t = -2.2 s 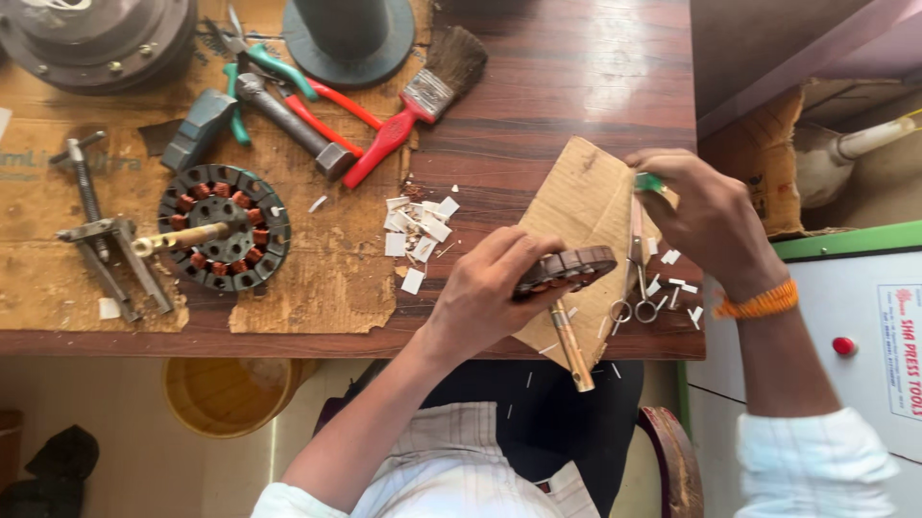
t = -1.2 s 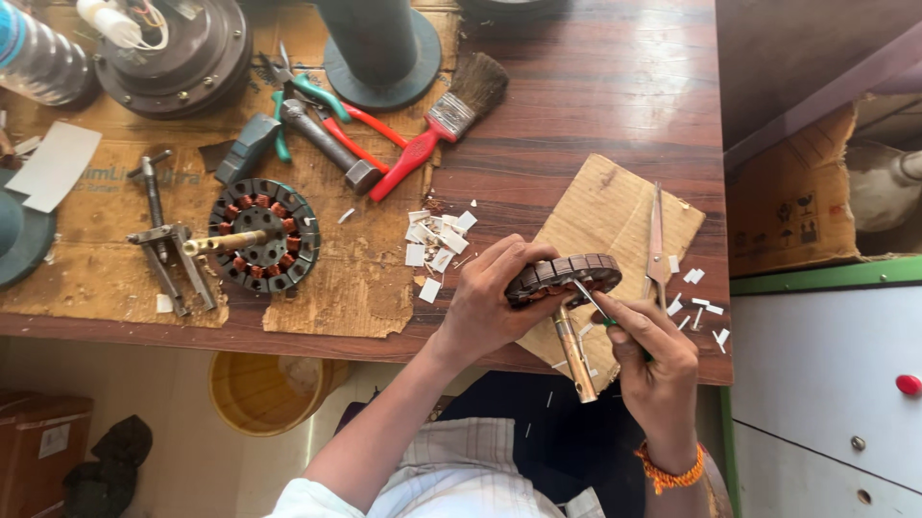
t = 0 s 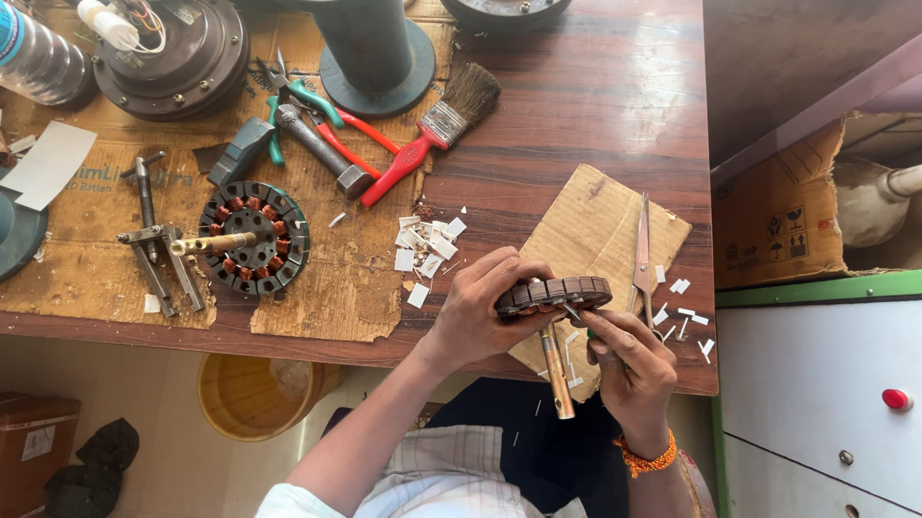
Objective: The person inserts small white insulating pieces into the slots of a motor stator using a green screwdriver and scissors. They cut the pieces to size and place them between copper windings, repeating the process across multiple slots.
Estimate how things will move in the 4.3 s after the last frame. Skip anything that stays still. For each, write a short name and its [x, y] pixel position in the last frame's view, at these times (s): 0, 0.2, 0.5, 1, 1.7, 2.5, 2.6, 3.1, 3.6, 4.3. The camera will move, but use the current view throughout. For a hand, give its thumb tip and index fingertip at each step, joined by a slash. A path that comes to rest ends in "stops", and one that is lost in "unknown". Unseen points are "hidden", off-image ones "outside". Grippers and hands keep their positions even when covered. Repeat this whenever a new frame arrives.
copper-wound stator with shaft: [553, 296] [553, 296] [554, 295] [551, 299] [552, 297] [562, 315] [567, 314] [572, 327] [552, 305] [545, 280]
green screwdriver: [585, 325] [585, 325] [577, 312] [578, 312] [577, 311] [574, 330] [577, 339] [591, 389] [569, 400] [551, 318]
left hand: [562, 313]/[547, 274] [562, 312]/[546, 273] [559, 310]/[547, 271] [557, 313]/[548, 274] [555, 317]/[554, 276] [556, 333]/[559, 293] [559, 334]/[564, 295] [560, 344]/[571, 312] [546, 316]/[550, 283] [534, 295]/[548, 270]
right hand: [594, 332]/[589, 312] [593, 331]/[587, 309] [592, 334]/[589, 311] [611, 336]/[591, 311] [637, 357]/[595, 317] [573, 379]/[578, 341] [578, 382]/[581, 338] [574, 374]/[585, 339] [556, 401]/[567, 359] [653, 290]/[656, 263]

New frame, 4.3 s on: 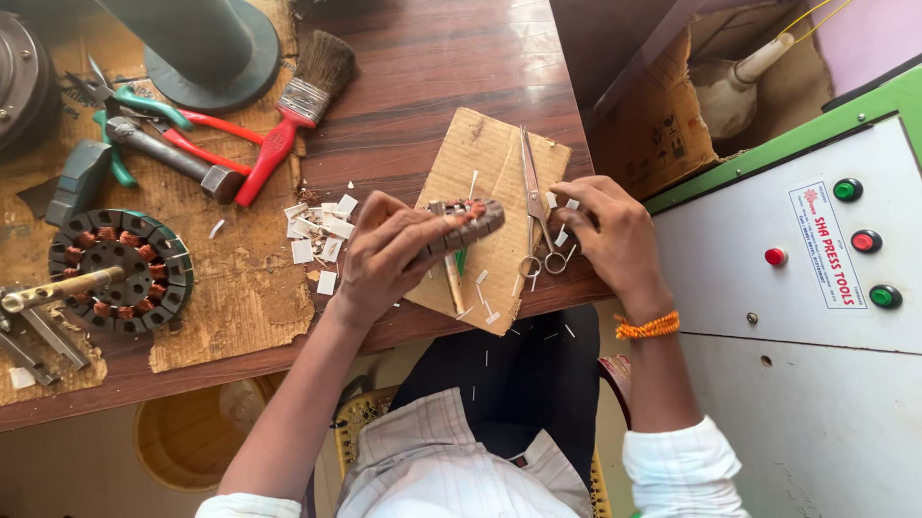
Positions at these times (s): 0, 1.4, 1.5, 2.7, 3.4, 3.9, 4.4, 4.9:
small white insulating piece: [572, 204] [507, 344] [508, 350] [510, 357] [509, 337] [530, 335] [526, 335] [562, 312]
left hand: [453, 250]/[454, 219] [507, 354]/[506, 331] [507, 360]/[507, 336] [499, 369]/[495, 352] [502, 350]/[499, 337] [522, 361]/[524, 333] [519, 337]/[518, 332] [455, 260]/[470, 213]
right hand: [562, 213]/[557, 187] [509, 342]/[522, 344] [510, 344]/[523, 347] [510, 360]/[516, 339] [516, 337]/[520, 329] [549, 327]/[531, 327] [522, 339]/[531, 324] [561, 308]/[569, 300]

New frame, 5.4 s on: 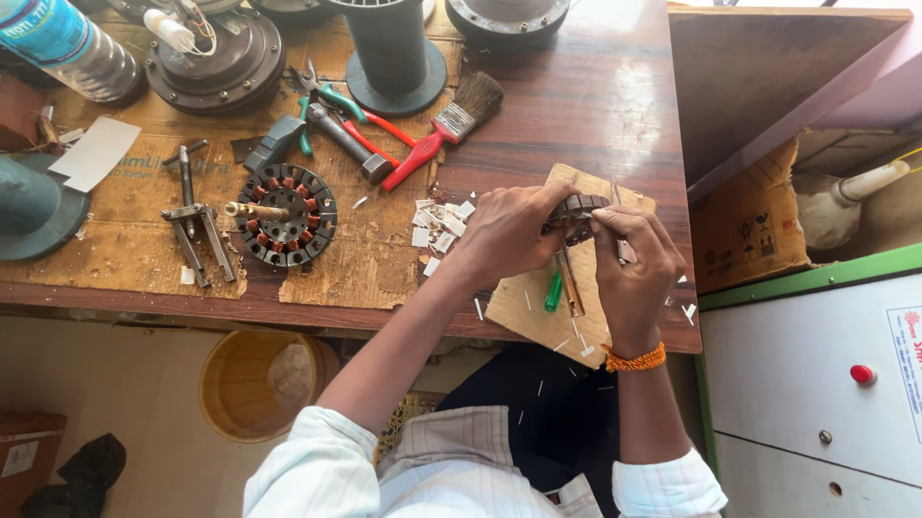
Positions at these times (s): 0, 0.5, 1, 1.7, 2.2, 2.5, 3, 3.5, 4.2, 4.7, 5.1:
copper-wound stator with shaft: [571, 219] [572, 211] [568, 213] [540, 242] [547, 264] [551, 260] [566, 255] [563, 255] [548, 257] stops
small white insulating piece: [588, 216] hidden hidden [628, 272] [630, 299] [617, 298] [594, 297] [571, 295] [559, 348] [561, 356] [575, 358]
left hand: [562, 229]/[570, 193] [562, 221]/[561, 193] [561, 226]/[565, 192] [537, 266]/[539, 209] [527, 292]/[546, 261] [541, 283]/[556, 253] [549, 282]/[571, 240] [538, 282]/[555, 243] [548, 346]/[551, 339] [556, 356]/[556, 344] [567, 366]/[570, 347]
right hand: [594, 219]/[599, 211] [583, 212]/[584, 205] [583, 214]/[587, 206] [625, 277]/[633, 274] [630, 303]/[638, 301] [580, 302]/[575, 297] [574, 283]/[570, 275] [581, 306]/[576, 310] [568, 360]/[552, 354] [564, 369]/[572, 353] [573, 361]/[585, 356]

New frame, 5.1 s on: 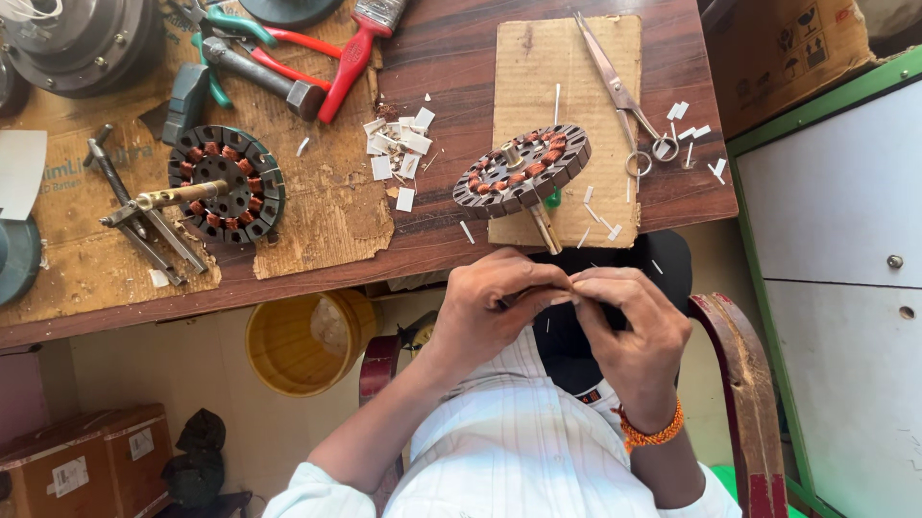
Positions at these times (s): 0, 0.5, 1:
left hand: [564, 303]/[563, 281] [551, 291]/[551, 282] [546, 287]/[552, 274]
right hand: [573, 291]/[583, 286] [560, 285]/[574, 280] [563, 289]/[566, 273]

